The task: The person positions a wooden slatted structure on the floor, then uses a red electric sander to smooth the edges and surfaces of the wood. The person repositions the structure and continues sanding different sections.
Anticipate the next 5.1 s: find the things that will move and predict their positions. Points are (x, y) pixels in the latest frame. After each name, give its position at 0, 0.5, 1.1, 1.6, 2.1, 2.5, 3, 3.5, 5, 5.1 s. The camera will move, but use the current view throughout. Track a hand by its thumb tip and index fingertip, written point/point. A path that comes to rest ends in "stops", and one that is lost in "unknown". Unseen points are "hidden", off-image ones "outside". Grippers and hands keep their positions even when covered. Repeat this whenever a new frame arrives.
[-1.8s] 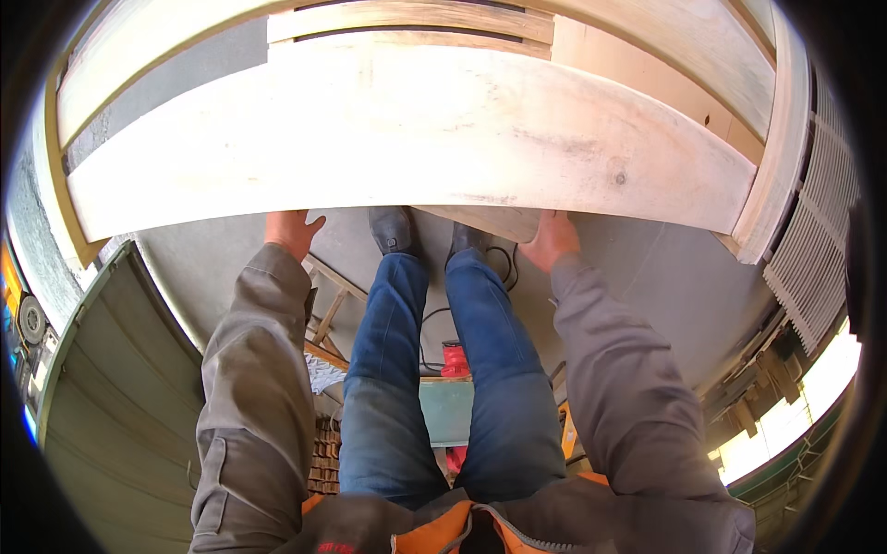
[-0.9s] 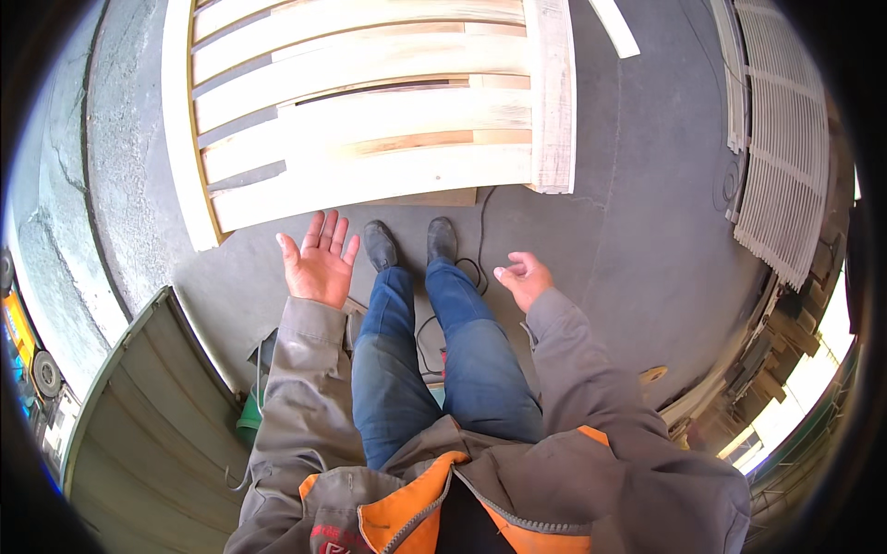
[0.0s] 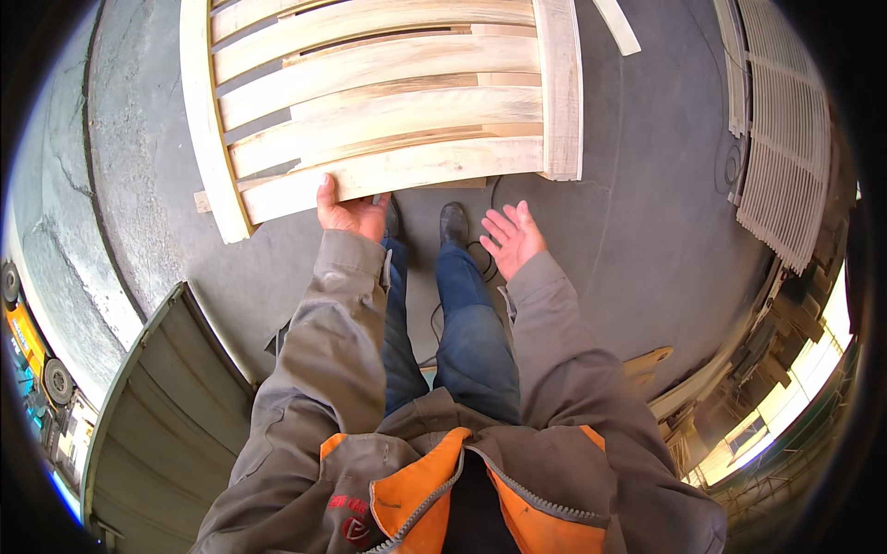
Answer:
wooden slatted frame: (384, 83) (381, 91) (372, 59) (377, 66) (379, 79) (379, 85) (376, 92) (382, 78) (407, 89) (407, 89)
left hand: (324, 177)/(343, 164) (314, 175)/(337, 158) (315, 172)/(337, 163) (316, 189)/(333, 175) (335, 202)/(347, 184) (327, 198)/(343, 182) (342, 197)/(358, 191) (321, 229)/(323, 226) (347, 206)/(343, 165) (347, 204)/(345, 163)
right hand: (524, 202)/(505, 209) (525, 140)/(494, 144) (532, 131)/(500, 142) (524, 153)/(499, 154) (521, 166)/(500, 167) (510, 170)/(489, 169) (525, 171)/(503, 172) (532, 168)/(513, 170) (441, 283)/(451, 279) (419, 290)/(430, 283)

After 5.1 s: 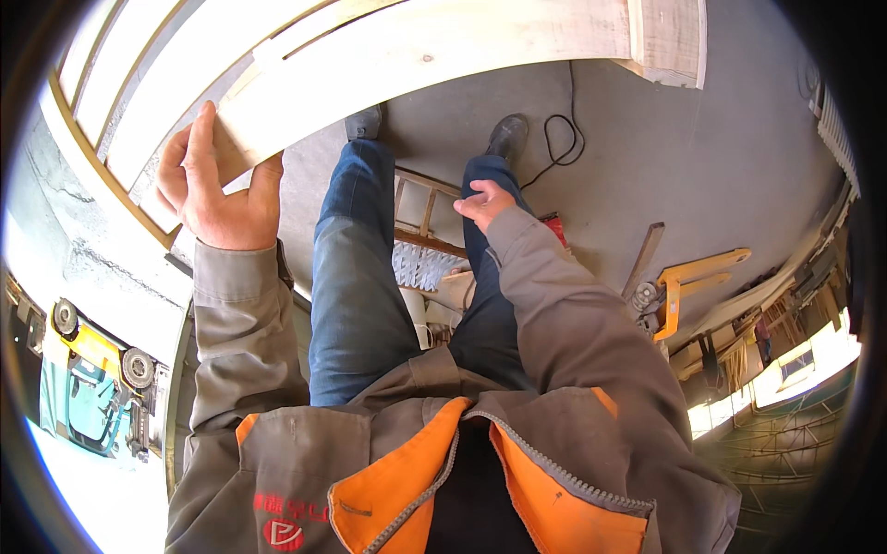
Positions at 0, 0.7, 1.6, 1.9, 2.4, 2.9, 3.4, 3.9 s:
left hand: (269, 148)/(215, 102) (444, 186)/(465, 150) (476, 203)/(497, 190) (444, 227)/(459, 216) (297, 97)/(238, 67) (287, 92)/(239, 63) (270, 62)/(213, 31) (278, 62)/(215, 34)
right hand: (454, 206)/(472, 189) (474, 184)/(486, 161) (502, 211)/(532, 183) (492, 216)/(518, 188) (478, 217)/(498, 189) (472, 221)/(492, 194) (474, 226)/(495, 199) (474, 233)/(492, 202)

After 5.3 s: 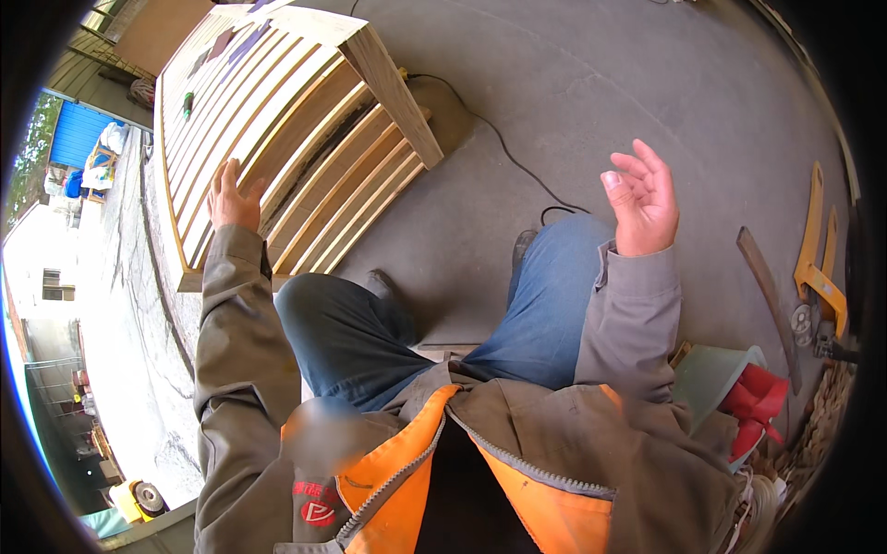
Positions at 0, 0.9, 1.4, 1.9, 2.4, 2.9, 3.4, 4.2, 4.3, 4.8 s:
red electric sander: (653, 334) (653, 334) (649, 331) (648, 310) (701, 157) (475, 47) (396, 143) (394, 168) stops
left hand: (258, 182)/(232, 161) (229, 190)/(203, 173) (250, 192)/(221, 165) (265, 187)/(237, 161) (229, 167)/(214, 142) (385, 191)/(368, 160) (408, 187)/(412, 180) (408, 163)/(439, 159) (412, 163)/(438, 159) (416, 163)/(439, 167)
right hand: (609, 173)/(634, 143) (629, 345)/(653, 358) (643, 337)/(667, 341) (644, 319)/(663, 315) (708, 175)/(738, 164) (496, 57)/(520, 31) (419, 144)/(433, 123) (420, 180)/(444, 144) (419, 183)/(437, 145) (445, 148)/(437, 145)

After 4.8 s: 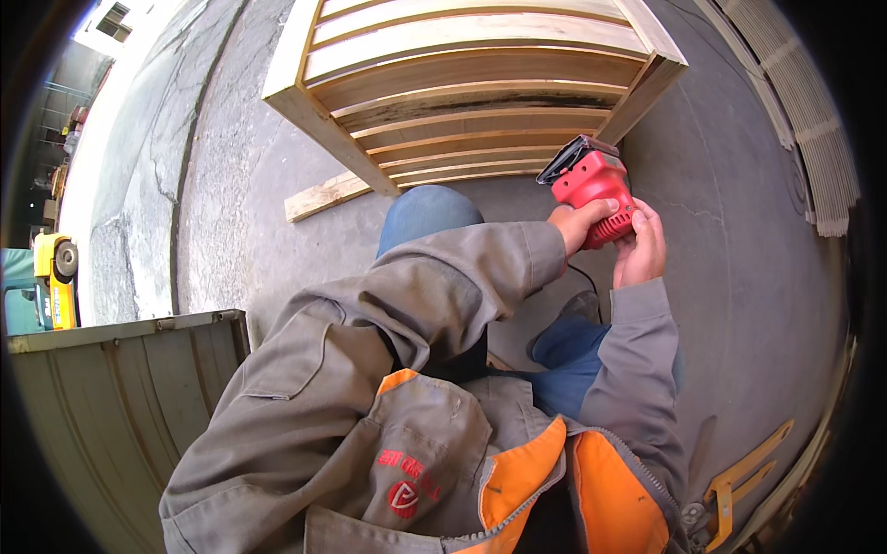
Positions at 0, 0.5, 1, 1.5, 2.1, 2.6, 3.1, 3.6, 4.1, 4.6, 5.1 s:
red electric sander: (590, 187) (590, 186) (581, 186) (583, 161) (626, 121) (630, 123) (646, 104) (636, 120) (642, 117) (650, 112) (651, 119)
left hand: (612, 200)/(612, 212) (612, 203)/(608, 207) (597, 203)/(595, 211) (598, 177)/(596, 188) (633, 134)/(639, 145) (643, 128)/(646, 142) (655, 109)/(662, 129) (645, 124)/(651, 141) (651, 120)/(659, 138) (661, 117)/(667, 134) (660, 125)/(666, 140)
right hand: (641, 213)/(630, 198) (643, 214)/(630, 198) (632, 216)/(618, 201) (590, 183)/(612, 184) (621, 141)/(654, 149) (619, 147)/(658, 146) (642, 135)/(685, 127) (631, 147)/(670, 140) (638, 143)/(675, 137) (650, 137)/(685, 132) (652, 143)/(685, 137)

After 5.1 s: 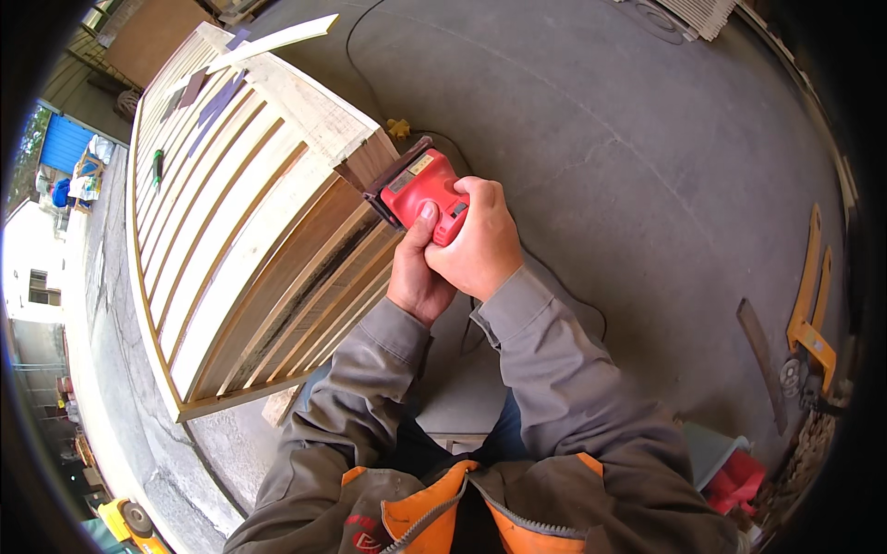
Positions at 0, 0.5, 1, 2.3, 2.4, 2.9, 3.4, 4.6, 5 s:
red electric sander: (421, 190) (435, 191) (441, 183) (413, 144) (427, 160) (393, 195) (381, 182) (404, 208) (410, 207)
left hand: (422, 204)/(453, 196) (446, 201)/(476, 195) (460, 182)/(477, 172) (428, 153)/(460, 135) (440, 171)/(473, 159) (396, 213)/(434, 197) (365, 197)/(416, 187) (383, 214)/(430, 209) (390, 219)/(438, 213)
right hand: (433, 226)/(462, 180) (452, 217)/(474, 176) (480, 198)/(467, 157) (456, 170)/(456, 109) (467, 186)/(472, 132) (415, 240)/(444, 187) (379, 236)/(420, 180) (400, 249)/(433, 206) (406, 249)/(441, 209)

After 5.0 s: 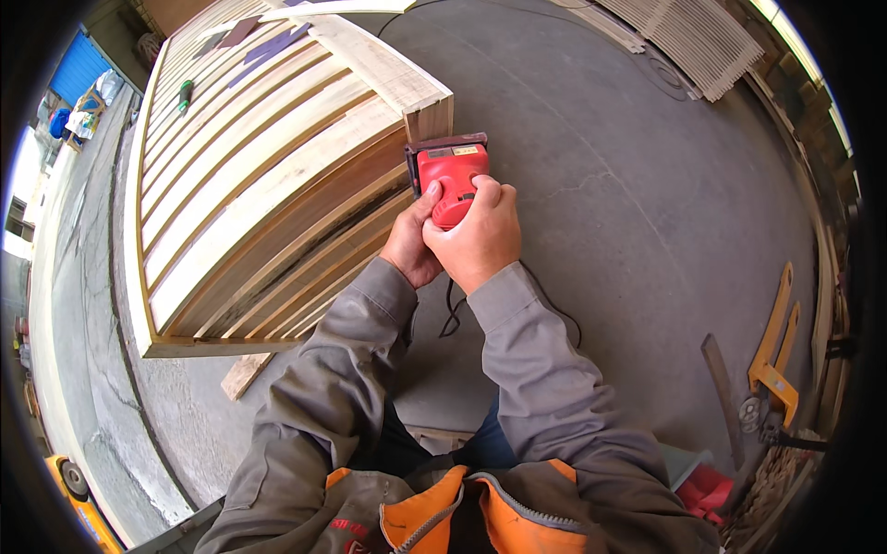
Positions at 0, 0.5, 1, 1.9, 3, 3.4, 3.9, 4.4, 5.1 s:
red electric sander: (450, 175) (446, 170) (447, 171) (445, 192) (451, 153) (446, 160) (447, 195) (458, 151) (455, 204)
left hand: (433, 178)/(469, 188) (438, 177)/(469, 182) (449, 177)/(473, 183) (453, 197)/(474, 204) (451, 170)/(479, 171) (448, 175)/(476, 174) (452, 206)/(466, 204) (455, 166)/(478, 164) (457, 214)/(469, 215)
right hand: (437, 211)/(479, 179) (434, 210)/(479, 174) (443, 208)/(484, 173) (447, 217)/(480, 189) (457, 186)/(489, 156) (452, 191)/(480, 163) (450, 226)/(476, 194) (455, 193)/(502, 156) (453, 229)/(487, 210)

